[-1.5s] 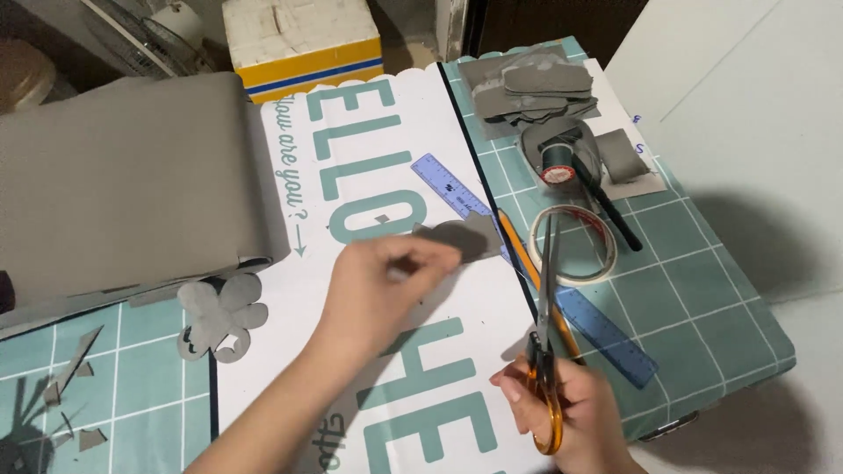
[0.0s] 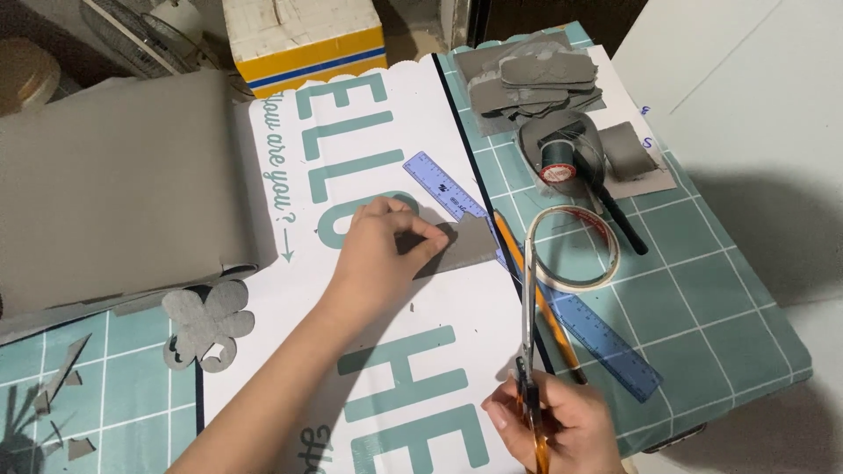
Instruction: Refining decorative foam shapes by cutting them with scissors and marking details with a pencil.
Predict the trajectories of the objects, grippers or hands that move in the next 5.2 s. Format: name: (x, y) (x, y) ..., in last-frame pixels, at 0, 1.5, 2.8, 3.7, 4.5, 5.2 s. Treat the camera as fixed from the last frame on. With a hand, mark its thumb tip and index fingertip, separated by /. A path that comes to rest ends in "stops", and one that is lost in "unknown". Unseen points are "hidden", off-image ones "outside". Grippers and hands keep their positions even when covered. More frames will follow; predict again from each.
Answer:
orange-handled scissors: (527, 375) (606, 391) (420, 363) (414, 378) stops
left hand: (440, 239)/(440, 239) (441, 382)/(409, 319) (393, 295)/(407, 278) (425, 278)/(420, 248) (426, 272)/(417, 238) (424, 263)/(425, 265)
right hand: (490, 411)/(498, 393) (548, 385)/(544, 393) (450, 389)/(462, 362) (448, 271)/(447, 253) (445, 252)/(442, 245) (447, 258)/(429, 245)

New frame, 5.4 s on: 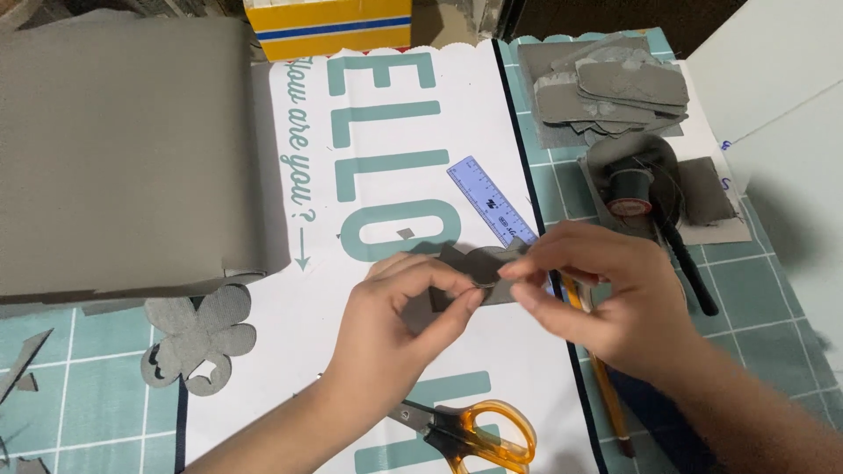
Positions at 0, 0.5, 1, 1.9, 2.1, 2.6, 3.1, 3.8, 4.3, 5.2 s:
left hand: (478, 298)/(472, 304) (480, 307)/(479, 296) (462, 298)/(462, 272) (460, 294)/(467, 279) (461, 292)/(473, 283) (471, 290)/(467, 273) (471, 278)/(471, 273) (476, 280)/(476, 271) (470, 303)/(471, 293) (467, 294)/(471, 271)
right hand: (517, 289)/(506, 278) (510, 291)/(515, 300) (513, 284)/(527, 301) (521, 269)/(522, 265) (509, 280)/(511, 269) (503, 281)/(507, 274) (503, 279)/(507, 275) (504, 281)/(508, 271) (506, 291)/(514, 288) (512, 280)/(511, 268)

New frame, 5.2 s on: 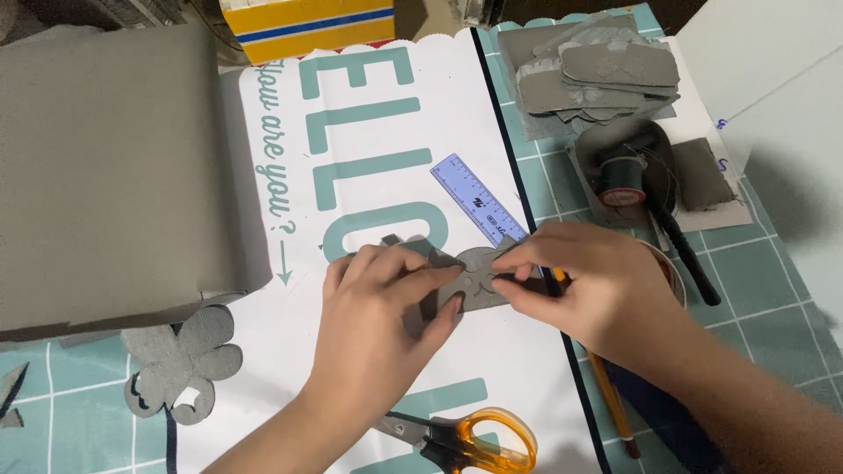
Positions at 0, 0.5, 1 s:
left hand: (456, 301)/(459, 276) (454, 298)/(459, 278) (461, 309)/(475, 300)
right hand: (502, 283)/(500, 271) (503, 275)/(501, 271) (496, 294)/(505, 290)

